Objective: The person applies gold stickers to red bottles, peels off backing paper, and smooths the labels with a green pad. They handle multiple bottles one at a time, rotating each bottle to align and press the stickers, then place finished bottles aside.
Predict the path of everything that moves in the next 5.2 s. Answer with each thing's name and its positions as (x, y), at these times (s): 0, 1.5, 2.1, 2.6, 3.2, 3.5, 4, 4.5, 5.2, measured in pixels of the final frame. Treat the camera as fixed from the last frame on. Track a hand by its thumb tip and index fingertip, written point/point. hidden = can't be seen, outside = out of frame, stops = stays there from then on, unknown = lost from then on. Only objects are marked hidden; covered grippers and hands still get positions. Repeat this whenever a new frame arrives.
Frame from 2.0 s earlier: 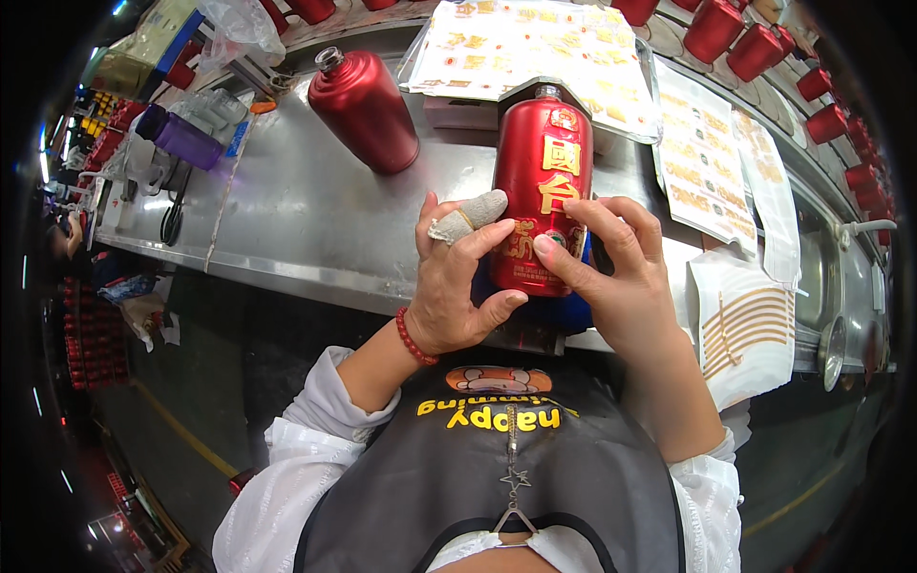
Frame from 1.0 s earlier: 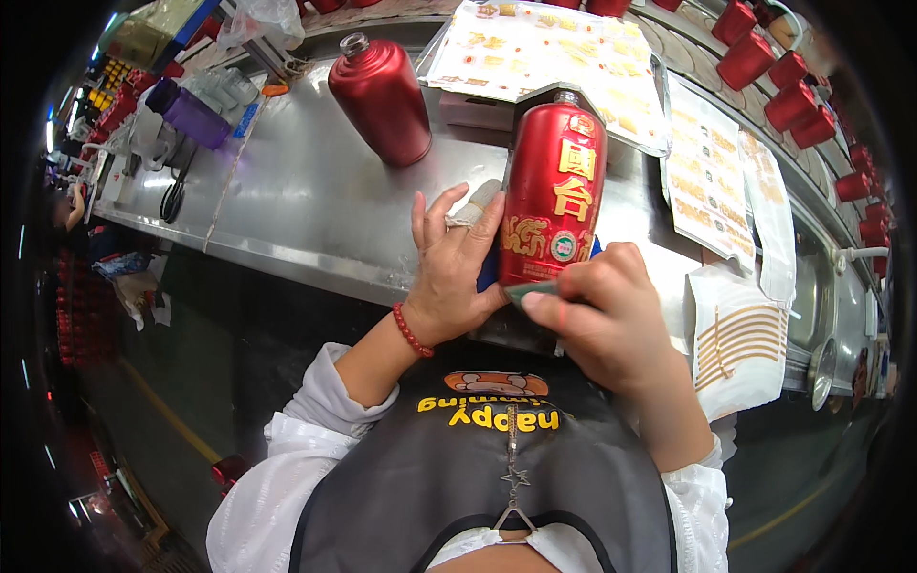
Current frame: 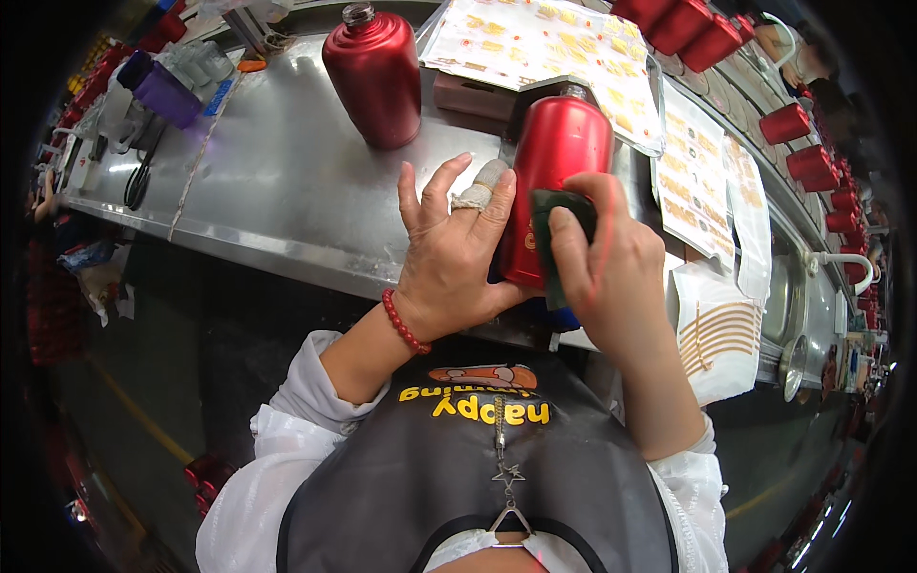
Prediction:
red bottle with gold lettering: (559, 179) (541, 183) (563, 193) stops
dark green scraper pad: (559, 241) hidden (762, 372) (746, 377) (728, 382) (724, 457) hidden hidden hidden
gold sticker strip: hidden (698, 342) (753, 324) (695, 347) (681, 348) (735, 400) hidden hidden hidden
gold sticker strip: hidden hidden hidden hidden hidden hidden hidden (694, 352) (666, 363)
left hand: (536, 278)/(510, 169) (516, 265)/(479, 175) (584, 321)/(584, 251) (682, 334)/(671, 353) (660, 326)/(648, 355) (653, 376)/(649, 371) (684, 360)/(667, 367) (657, 366)/(647, 377) (646, 373)/(636, 382)
right hand: (559, 214)/(569, 191) (706, 365)/(709, 365) (767, 335)/(766, 327) (722, 347)/(721, 348) (720, 356)/(720, 357) (745, 433)/(742, 432) (711, 430)/(715, 427) (724, 383)/(727, 379) (686, 372)/(681, 355)

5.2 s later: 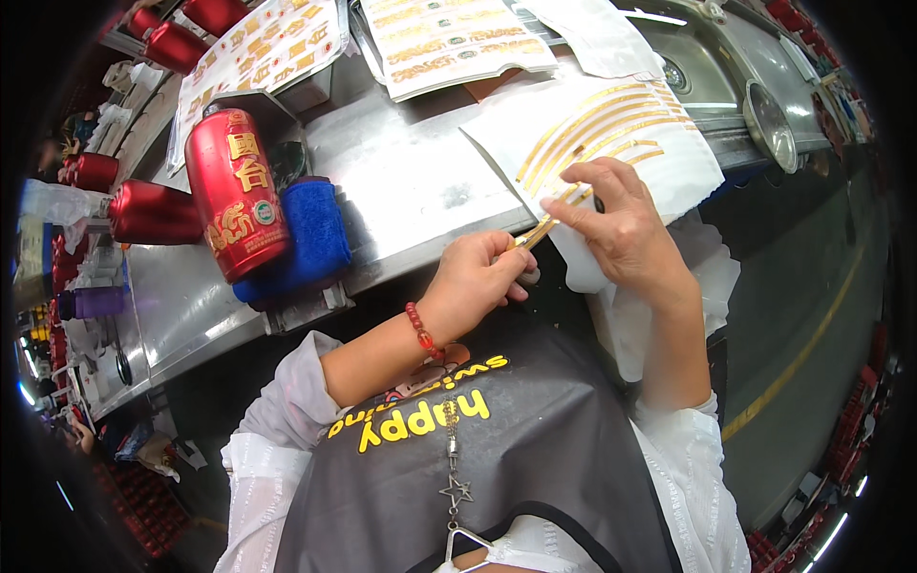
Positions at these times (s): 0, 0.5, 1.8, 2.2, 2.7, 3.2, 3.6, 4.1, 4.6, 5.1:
gold sticker strip: (545, 226) (552, 232) (732, 212) (606, 187) (363, 231) (307, 248) (310, 242) (264, 270) (272, 256) (279, 254)
white sheet of curved gold strips: (595, 150) (595, 150) (612, 163) (566, 144) stops
left hand: (526, 254)/(529, 270) (523, 266)/(523, 269) (604, 142)/(631, 132) (378, 280)/(386, 244) (275, 276)/(221, 243) (289, 258)/(209, 217) (293, 252)/(241, 199) (251, 281)/(253, 273) (251, 266)/(248, 272) (253, 258)/(235, 247)
right hand: (582, 220)/(553, 205) (572, 226)/(552, 199) (795, 233)/(789, 224) (619, 198)/(624, 193) (394, 248)/(378, 238) (341, 261)/(314, 255) (346, 253)/(320, 246) (288, 271)/(275, 258) (290, 246)/(297, 236) (298, 246)/(309, 237)

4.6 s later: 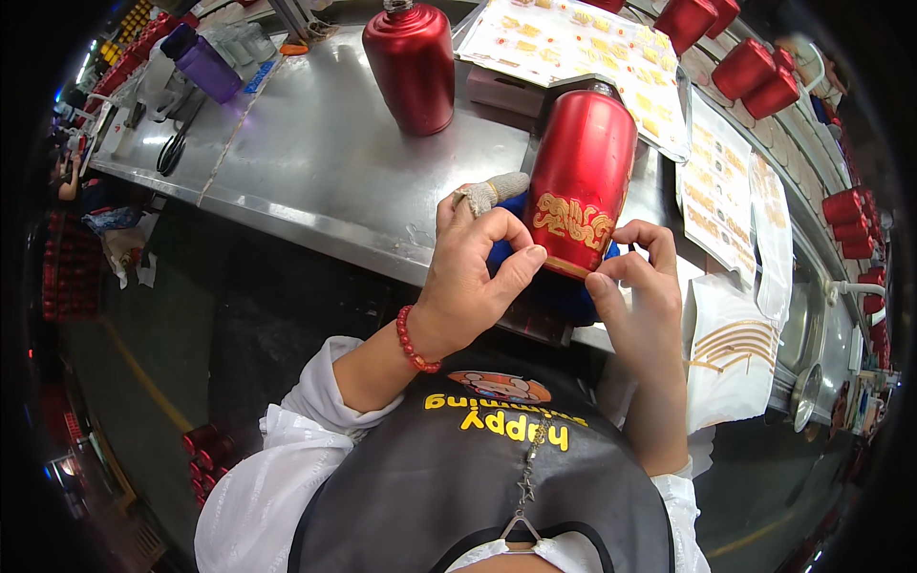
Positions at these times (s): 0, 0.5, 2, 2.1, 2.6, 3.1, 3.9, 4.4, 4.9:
gold sticker strip: (567, 268) (569, 270) (565, 271) (563, 271) (563, 272) (564, 270) (589, 279) stops
left hand: (539, 254)/(522, 251) (544, 248)/(520, 212) (506, 280)/(535, 268) (506, 281)/(534, 274) (534, 281)/(555, 247) (549, 276)/(565, 254) (527, 289)/(552, 298) (526, 287)/(542, 296) (517, 286)/(540, 296)
right hand: (591, 278)/(602, 277) (592, 282)/(603, 284) (589, 282)/(598, 282) (588, 282)/(595, 282) (594, 275)/(598, 283) (589, 283)/(603, 289) (624, 295)/(632, 304) (618, 294)/(626, 305) (616, 293)/(628, 302)

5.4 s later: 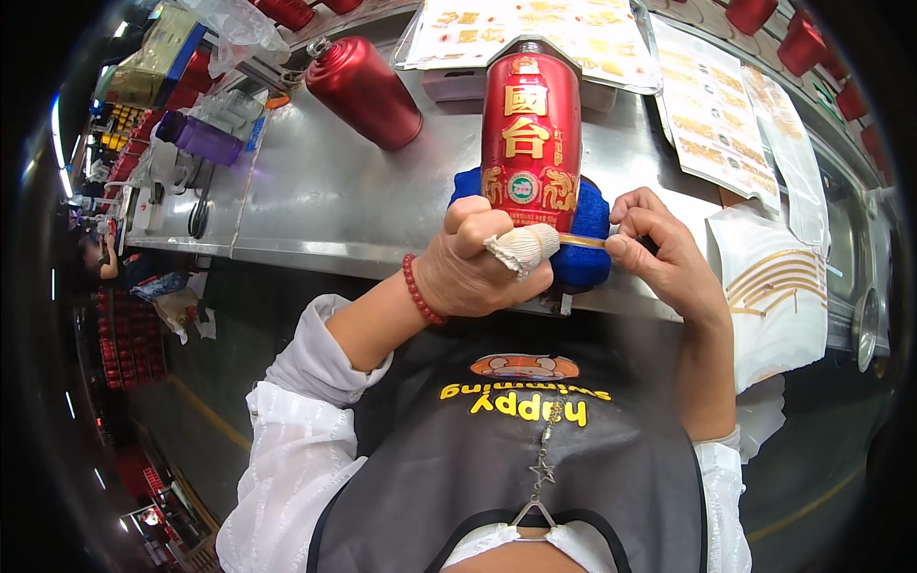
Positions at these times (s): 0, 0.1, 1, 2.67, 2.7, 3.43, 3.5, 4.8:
dark green scraper pad: hidden hidden hidden (644, 247) (642, 244) (630, 244) (630, 243) (621, 243)
gold sticker strip: (576, 241) (565, 241) (539, 240) (542, 238) (541, 237) (538, 238) (538, 238) (528, 237)
left hand: (516, 262)/(534, 269) (509, 261)/(522, 270) (485, 251)/(487, 215) (520, 243)/(511, 202) (515, 244)/(506, 207) (518, 240)/(503, 192) (514, 239)/(499, 196) (529, 249)/(475, 154)
right hand: (605, 245)/(626, 252) (599, 245)/(619, 251) (599, 246)/(618, 252) (600, 251)/(629, 256) (598, 249)/(627, 254) (589, 249)/(616, 251) (589, 246)/(615, 250) (577, 245)/(605, 252)

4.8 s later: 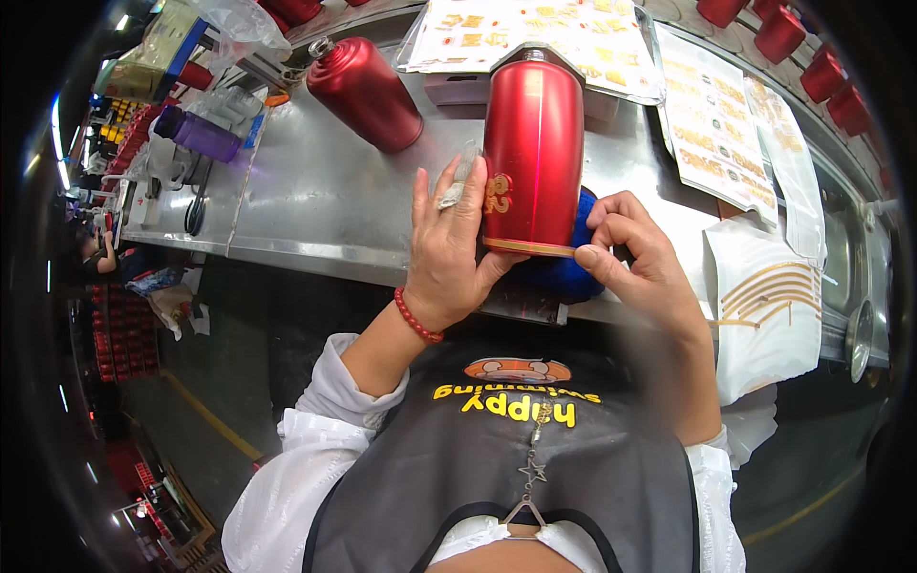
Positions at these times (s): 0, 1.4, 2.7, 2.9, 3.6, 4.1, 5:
dark green scraper pad: (622, 255) hidden hidden hidden hidden hidden (582, 284)
gold sticker strip: (532, 246) (525, 246) (524, 245) (535, 247) (538, 248) (534, 246) (505, 242)
left hand: (531, 257)/(481, 160) (546, 272)/(479, 144) (534, 229)/(489, 140) (527, 231)/(482, 142) (533, 235)/(480, 142) (534, 228)/(479, 140) (539, 235)/(480, 145)
right hand: (579, 256)/(606, 262) (582, 287)/(578, 241) (579, 289)/(555, 242) (579, 295)/(555, 247) (577, 295)/(555, 247) (577, 293)/(559, 243) (581, 257)/(570, 245)

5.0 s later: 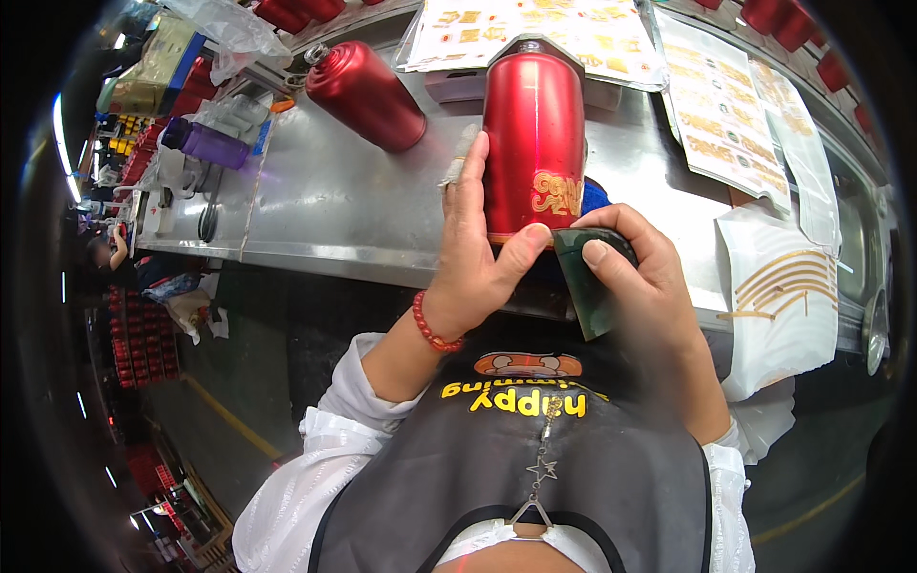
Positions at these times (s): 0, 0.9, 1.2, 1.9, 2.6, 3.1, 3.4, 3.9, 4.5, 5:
dark green scraper pad: (589, 278) (596, 277) (597, 278) (597, 281) (587, 285) (595, 282) (596, 282) (606, 272) (574, 249) (591, 257)
gold sticker strip: (509, 238) (508, 238) (547, 241) (542, 242) (505, 239) (550, 244) (549, 244) (539, 240) stops
left hand: (543, 229)/(480, 141) (540, 228)/(478, 134) (543, 225)/(478, 134) (536, 221)/(478, 135) (540, 236)/(475, 136) (539, 228)/(481, 133) (539, 233)/(477, 133) (513, 269)/(529, 239) (540, 238)/(536, 160) (525, 244)/(499, 154)
right hand: (587, 250)/(576, 238) (595, 247)/(584, 238) (594, 247)/(584, 241) (595, 255)/(585, 246) (586, 257)/(576, 248) (596, 254)/(586, 247) (596, 253)/(587, 246) (606, 245)/(598, 239) (576, 216)/(579, 202) (595, 230)/(597, 221)

